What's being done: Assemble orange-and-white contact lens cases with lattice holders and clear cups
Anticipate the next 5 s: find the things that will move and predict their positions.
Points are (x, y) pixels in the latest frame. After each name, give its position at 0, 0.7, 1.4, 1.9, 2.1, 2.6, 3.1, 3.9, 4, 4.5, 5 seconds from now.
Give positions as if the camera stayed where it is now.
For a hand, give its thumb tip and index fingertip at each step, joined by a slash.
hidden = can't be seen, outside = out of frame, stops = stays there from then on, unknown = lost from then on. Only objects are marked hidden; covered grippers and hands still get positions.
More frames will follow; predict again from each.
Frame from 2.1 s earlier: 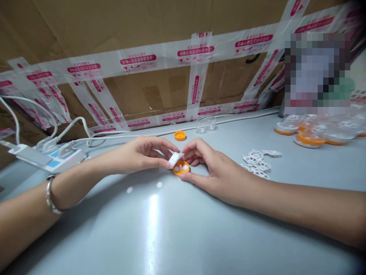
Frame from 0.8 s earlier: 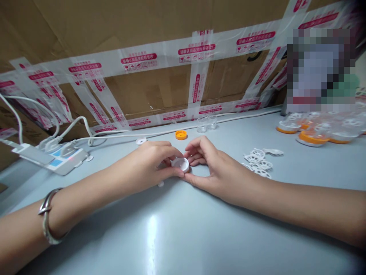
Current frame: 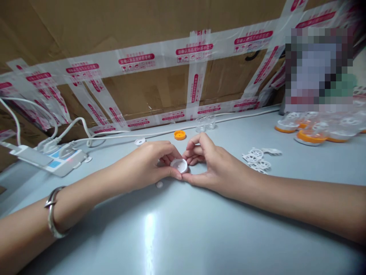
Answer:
white lattice holder frame: hidden hidden hidden hidden (241, 171) (239, 169) (190, 148) (168, 130) (165, 126) (167, 121) (166, 119)
white lattice basket flap: hidden hidden hidden hidden hidden hidden hidden (259, 152) (259, 152) (270, 151) (269, 130)
left hand: (181, 174)/(180, 166) (181, 173)/(178, 168) (120, 189)/(125, 184) (132, 185)/(128, 184) (133, 184)/(129, 184) (132, 183)/(127, 183) (178, 156)/(187, 144) (167, 135)/(165, 140) (165, 131)/(160, 134) (164, 126)/(159, 129) (164, 125)/(158, 127)
right hand: (180, 175)/(190, 154) (180, 176)/(188, 156) (181, 176)/(177, 164) (196, 122)/(193, 121) (208, 102)/(209, 105) (238, 177)/(241, 170) (179, 148)/(190, 139) (220, 121)/(223, 117) (253, 135)/(253, 131) (271, 157)/(279, 153) (269, 143)/(281, 132)

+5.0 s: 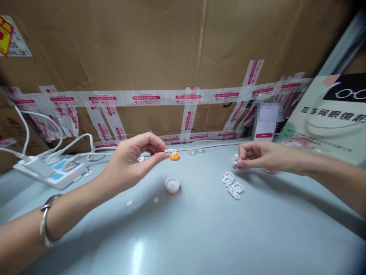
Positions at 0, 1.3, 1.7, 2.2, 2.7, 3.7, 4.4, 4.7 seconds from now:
white lattice holder frame: (171, 151) (170, 160) (169, 162) (168, 161) (168, 161) (170, 163) (173, 162) (173, 156)
white lattice basket flap: (236, 161) (176, 159) (174, 162) (174, 162) (173, 160) (172, 162) (174, 163) (174, 156)
left hand: (169, 154)/(165, 154) (169, 162)/(175, 160) (170, 166)/(171, 162) (170, 163)/(173, 163) (171, 164)/(172, 163) (173, 168)/(176, 163) (160, 171)/(173, 170) (164, 160)/(163, 159)
right hand: (238, 170)/(246, 162) (178, 165)/(181, 159) (174, 165)/(177, 160) (174, 159)/(174, 161) (172, 158)/(174, 163) (170, 165)/(170, 165) (173, 158)/(170, 154) (227, 182)/(227, 178)

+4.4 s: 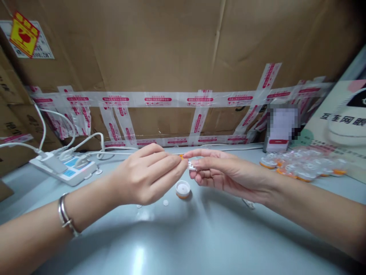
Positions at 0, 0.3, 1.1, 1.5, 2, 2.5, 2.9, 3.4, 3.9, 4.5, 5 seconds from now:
white lattice holder frame: (190, 165) (190, 159) (193, 168) (191, 166) (191, 163) (191, 169) (185, 185) (185, 183) (186, 181) (183, 180) (182, 178)
white lattice basket flap: (192, 167) (192, 159) (195, 168) (193, 166) (192, 165) hidden hidden hidden hidden hidden hidden
white lattice basket flap: hidden (241, 185) (243, 172) (211, 156) (193, 161) (192, 168) (187, 183) (186, 180) (187, 179) (184, 177) (183, 176)
left hand: (177, 173)/(190, 174) (180, 163)/(179, 161) (186, 169)/(183, 169) (186, 168)/(182, 169) (187, 168)/(185, 167) (186, 168)/(187, 175) (176, 186)/(181, 191) (179, 188)/(179, 188) (181, 187)/(181, 189) (186, 193)/(181, 185) (185, 191)/(182, 183)
right hand: (189, 161)/(184, 156) (244, 189)/(242, 184) (241, 178)/(237, 172) (208, 161)/(200, 157) (198, 168)/(180, 162) (202, 172)/(191, 174) (184, 190)/(179, 175) (182, 189)/(185, 180) (184, 187)/(186, 175) (183, 180)/(181, 173) (182, 179)/(181, 172)

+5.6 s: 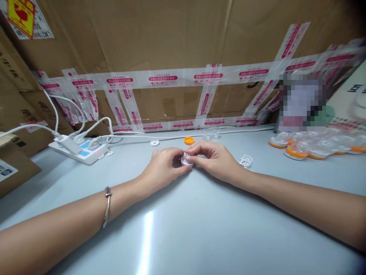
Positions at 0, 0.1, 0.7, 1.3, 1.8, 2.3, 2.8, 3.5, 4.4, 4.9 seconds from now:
orange round base: hidden hidden hidden hidden hidden hidden (183, 155) (194, 157) (183, 154) (193, 168)
white round cap: (187, 161) (186, 162) (187, 162) (187, 162) (187, 162) (187, 163) (186, 152) (193, 149) (188, 152) (191, 161)
white lattice holder frame: (186, 157) (186, 158) (187, 157) (187, 156) (187, 156) (187, 157) (189, 146) (196, 136) (192, 141) (193, 148)
white lattice basket flap: (186, 156) (186, 157) (187, 155) (187, 154) hidden hidden hidden (196, 134) (194, 142) (194, 146)
clear plastic cup: (216, 134) (216, 134) (216, 134) (190, 142) (188, 151) (188, 153) (191, 143) (198, 131) (194, 138) (194, 144)
left hand: (190, 164)/(188, 163) (190, 165)/(188, 164) (190, 167)/(188, 167) (190, 167)/(188, 160) (191, 168)/(186, 147) (192, 168)/(187, 150) (190, 157)/(181, 142) (195, 151)/(197, 148) (195, 154)/(194, 148) (196, 159)/(205, 162)
right hand: (187, 158)/(187, 158) (186, 159)/(187, 159) (213, 132)/(211, 120) (192, 146)/(192, 137) (188, 159)/(186, 155) (188, 161)/(184, 157) (189, 148)/(192, 144) (198, 135)/(197, 129) (192, 139)/(198, 137) (193, 146)/(199, 145)

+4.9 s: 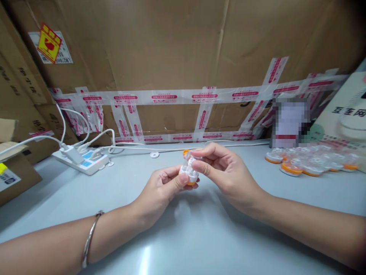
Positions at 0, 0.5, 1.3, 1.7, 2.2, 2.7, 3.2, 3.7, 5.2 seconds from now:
orange round base: (190, 183) (198, 196) (190, 188) (189, 187) (189, 180) (194, 187) (192, 186) (187, 176) (188, 188)
white round cap: (189, 176) (198, 188) (190, 180) (188, 180) (188, 174) (191, 180) (189, 179) (187, 171) (185, 183)
white lattice holder frame: (190, 163) (201, 169) (192, 166) (192, 167) (189, 161) (193, 167) (189, 166) (187, 161) (181, 174)
white lattice basket flap: (191, 162) (201, 167) (192, 165) (192, 165) (189, 160) (193, 166) (189, 165) hidden hidden
clear plastic cup: (192, 160) (202, 164) (193, 162) (194, 162) (189, 157) (194, 164) (190, 163) (187, 157) (177, 169)
left hand: (193, 174)/(202, 177) (195, 182)/(212, 191) (190, 177)/(199, 181) (193, 178)/(202, 181) (189, 170)/(197, 175) (198, 179)/(195, 178) (195, 177)/(194, 179) (189, 174)/(187, 157) (191, 170)/(182, 174)
right hand: (190, 163)/(196, 161) (209, 166)/(203, 160) (194, 165)/(204, 162) (191, 170)/(203, 164) (194, 165)/(189, 153) (191, 182)/(185, 158) (188, 184)/(180, 157) (193, 165)/(181, 160) (188, 177)/(179, 177)

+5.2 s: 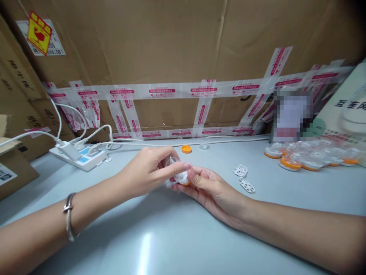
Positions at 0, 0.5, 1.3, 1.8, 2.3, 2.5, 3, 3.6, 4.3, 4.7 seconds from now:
orange round base: (184, 183) (185, 180) (186, 177) (190, 179) (187, 179) hidden hidden hidden (272, 161) (275, 163)
white round cap: (182, 177) (184, 175) (184, 171) (188, 175) (188, 170) (187, 171) (273, 149) (269, 156) (273, 156) (276, 158)
white lattice holder frame: (177, 168) (179, 167) (182, 162) (183, 163) (183, 159) (186, 162) hidden hidden hidden hidden
clear plastic cup: (174, 163) (175, 164) (180, 158) (180, 160) (181, 157) (184, 159) (277, 141) (275, 150) (276, 148) (279, 151)
left hand: (188, 165)/(179, 168) (186, 173)/(179, 167) (181, 162)/(184, 147) (186, 164)/(186, 156) (186, 164)/(187, 154) (188, 165)/(190, 155) (125, 144)/(130, 142) (105, 157)/(106, 161) (105, 158)/(107, 162) (155, 163)/(159, 167)
right hand: (184, 171)/(176, 171) (184, 170)/(176, 169) (188, 163)/(178, 170) (188, 165)/(180, 175) (180, 169)/(177, 174) (175, 178)/(176, 175) (260, 150)/(270, 143) (264, 161)/(266, 152) (269, 155)/(271, 145) (277, 143)/(274, 133)

